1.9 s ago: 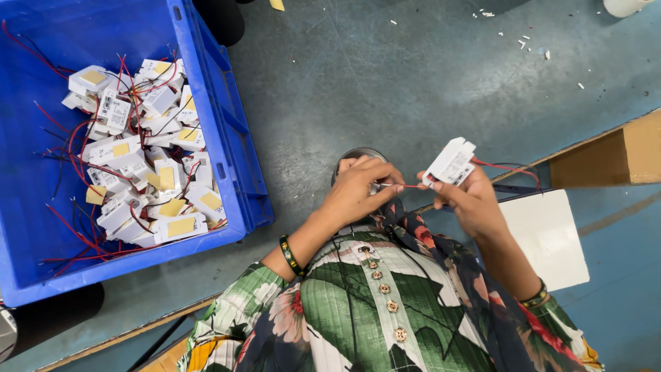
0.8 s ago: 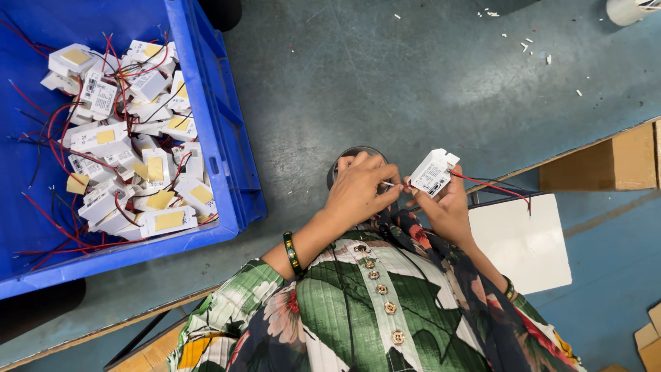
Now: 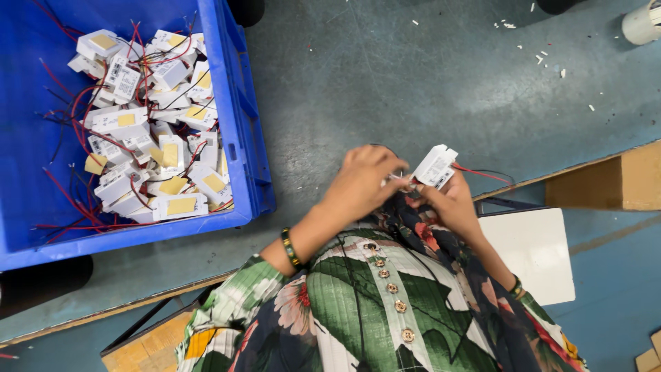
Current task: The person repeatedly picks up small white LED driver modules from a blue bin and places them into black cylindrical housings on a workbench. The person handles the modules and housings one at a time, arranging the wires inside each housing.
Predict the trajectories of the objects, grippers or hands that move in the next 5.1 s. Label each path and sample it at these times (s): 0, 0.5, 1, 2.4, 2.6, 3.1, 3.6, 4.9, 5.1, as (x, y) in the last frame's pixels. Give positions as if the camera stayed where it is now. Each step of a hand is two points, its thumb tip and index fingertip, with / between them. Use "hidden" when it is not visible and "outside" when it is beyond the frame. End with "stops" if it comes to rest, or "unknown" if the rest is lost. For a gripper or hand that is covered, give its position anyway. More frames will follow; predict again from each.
white LED driver module: (436, 166) (434, 164) (412, 182) (418, 176) (422, 174) (382, 156) (383, 163) (388, 177) (388, 180)
yellow adhesive backing paper: hidden hidden hidden hidden hidden (378, 148) (376, 158) (378, 173) (379, 176)
left hand: (402, 179)/(403, 167) (358, 208)/(359, 197) (386, 187)/(384, 180) (395, 198)/(391, 191) (399, 198)/(396, 189) (368, 184)/(365, 166) (370, 182)/(368, 170) (378, 189)/(370, 180) (377, 190)/(371, 181)
right hand: (423, 189)/(425, 176) (424, 178)/(424, 166) (403, 204)/(404, 188) (410, 196)/(422, 164) (414, 192)/(424, 160) (382, 174)/(387, 127) (373, 178)/(375, 142) (376, 195)/(376, 155) (375, 198)/(374, 160)

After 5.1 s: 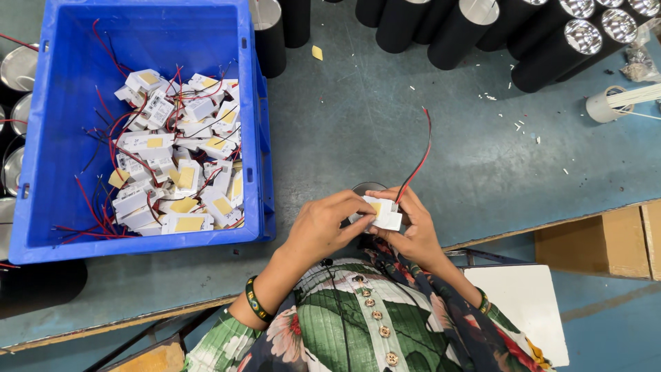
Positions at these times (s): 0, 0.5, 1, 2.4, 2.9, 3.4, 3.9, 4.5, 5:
white LED driver module: (382, 213) (382, 215) (384, 219) (370, 208) (379, 200) (365, 192) (372, 197) (376, 202) (371, 211)
yellow adhesive backing paper: (375, 209) (375, 211) (286, 174) hidden hidden hidden hidden hidden hidden
left hand: (372, 220)/(367, 212) (372, 222)/(364, 215) (279, 179)/(268, 175) (361, 206)/(369, 184) (377, 216)/(380, 183) (369, 198)/(365, 173) (378, 209)/(368, 183) (379, 212)/(366, 190) (373, 211)/(365, 177)
right hand: (370, 229)/(371, 195) (372, 228)/(371, 195) (377, 238)/(381, 201) (379, 201)/(386, 201) (390, 212)/(391, 196) (377, 227)/(378, 214) (372, 237)/(377, 228) (384, 221)/(386, 212) (384, 219)/(364, 192)

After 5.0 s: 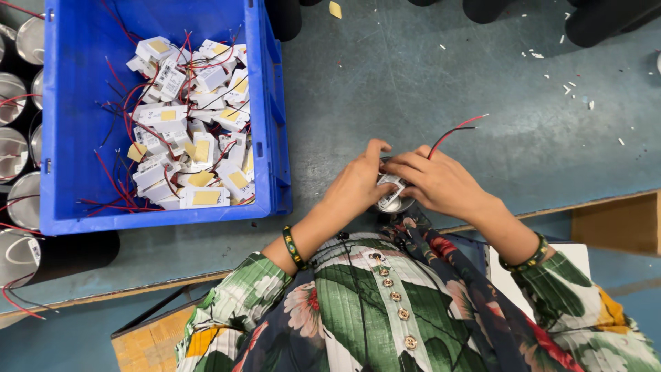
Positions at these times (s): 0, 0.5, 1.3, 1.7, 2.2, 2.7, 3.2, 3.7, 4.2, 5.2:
white LED driver module: (390, 187) (390, 187) (386, 194) (385, 194) (394, 185) hidden hidden hidden (381, 178) (376, 192)
black cylindrical housing: (393, 190) (394, 185) (394, 185) (395, 185) (407, 177) (390, 191) (393, 191) (388, 188) (387, 184) (381, 193)
left hand: (393, 186)/(384, 149) (385, 195)/(372, 186) (378, 185)/(373, 176) (365, 180)/(364, 168) (370, 180)/(366, 172) (385, 193)/(388, 183) (383, 197)/(385, 184) (385, 195)/(385, 186) (383, 231)/(384, 193) (389, 230)/(393, 230)
right hand: (405, 195)/(384, 166) (410, 189)/(389, 170) (401, 181)/(386, 173) (398, 188)/(392, 182) (432, 150)/(426, 140) (435, 202)/(414, 162) (385, 222)/(400, 158) (387, 218)/(402, 157) (392, 185)/(396, 155) (386, 176)/(388, 173)

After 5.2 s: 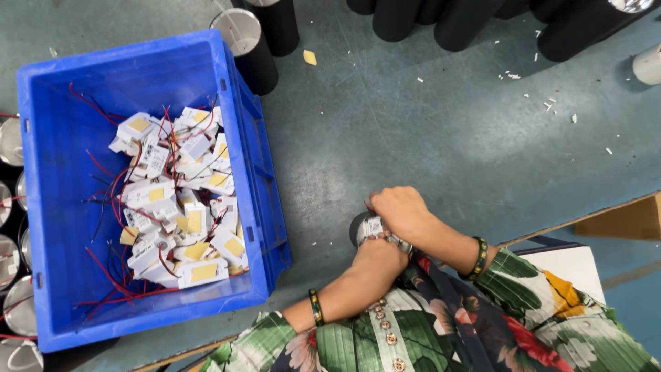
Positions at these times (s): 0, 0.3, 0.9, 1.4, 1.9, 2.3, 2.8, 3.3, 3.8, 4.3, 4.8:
white LED driver module: (373, 227) (376, 221) (389, 224) (402, 216) (394, 212) (283, 304) (128, 300) (107, 311) (90, 334) stops
black cylindrical housing: (377, 234) (381, 230) (394, 226) (408, 211) (401, 210) (285, 304) (128, 293) (112, 303) (95, 329) stops
left hand: (390, 266)/(394, 264) (403, 264)/(393, 257) (375, 207)/(375, 190) (397, 195)/(396, 177) (384, 193)/(382, 190) (269, 292)/(266, 300) (111, 294)/(128, 291) (146, 298)/(67, 317) (173, 316)/(104, 329) (184, 319)/(178, 319) (195, 214)/(183, 206)
right hand: (380, 211)/(382, 206) (390, 225)/(386, 193) (396, 231)/(397, 192) (410, 216)/(415, 189) (423, 166)/(410, 134) (404, 169)/(393, 150) (373, 184)/(360, 163) (359, 194)/(353, 176) (340, 224)/(334, 204) (345, 233)/(343, 210) (320, 141)/(313, 99)

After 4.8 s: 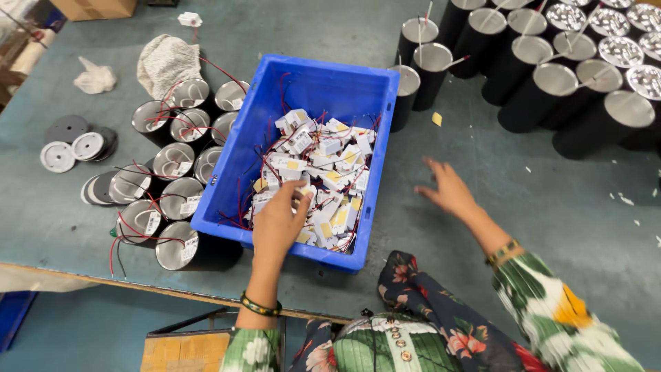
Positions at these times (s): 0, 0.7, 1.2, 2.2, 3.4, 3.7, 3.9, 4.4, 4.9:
white LED driver module: hidden hidden hidden hidden (316, 179) (411, 275) (407, 287) (401, 293) (403, 308)
black cylindrical housing: (403, 95) (403, 95) (394, 67) (449, 268) (451, 274) stops
black cylindrical housing: (430, 73) (436, 60) (436, 70) (502, 240) (497, 248) stops
black cylindrical housing: (416, 40) (416, 40) (409, 41) (443, 219) (441, 224) stops
left hand: (308, 196)/(300, 187) (301, 204)/(296, 200) (301, 214)/(297, 207) (320, 209)/(311, 199) (290, 184)/(307, 181) (390, 272)/(426, 274) (396, 281)/(415, 277) (408, 304)/(404, 279) (405, 306)/(403, 294)
right hand: (414, 190)/(423, 156) (402, 79)/(419, 23) (402, 77)/(413, 53) (460, 249)/(467, 233) (445, 284)/(441, 275) (450, 278)/(446, 270) (447, 285)/(446, 279) (438, 295)/(439, 289) (430, 310)/(430, 302)

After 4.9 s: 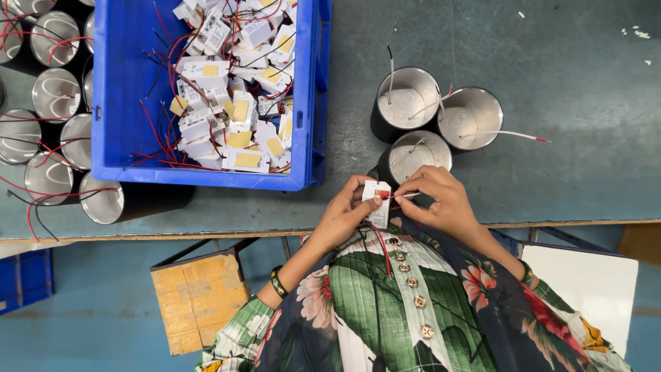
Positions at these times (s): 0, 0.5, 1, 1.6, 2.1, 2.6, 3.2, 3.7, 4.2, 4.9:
white LED driver module: (376, 203) (374, 205) (374, 207) (373, 208) (371, 209) (368, 211) (364, 208) (366, 207) stops
left hand: (377, 200)/(376, 188) (377, 202)/(377, 185) (378, 207)/(374, 191) (375, 210)/(376, 191) (372, 213)/(369, 198) (371, 218)/(365, 201) (366, 210)/(366, 198) (364, 206)/(366, 194) (366, 193)/(368, 184) (369, 200)/(372, 188)
right hand: (401, 200)/(401, 192) (398, 203)/(399, 194) (395, 205)/(398, 198) (391, 204)/(396, 201) (387, 209)/(391, 203) (385, 210)/(389, 205) (411, 189)/(411, 178) (422, 151)/(418, 140) (395, 190)/(398, 183) (394, 194)/(396, 185)

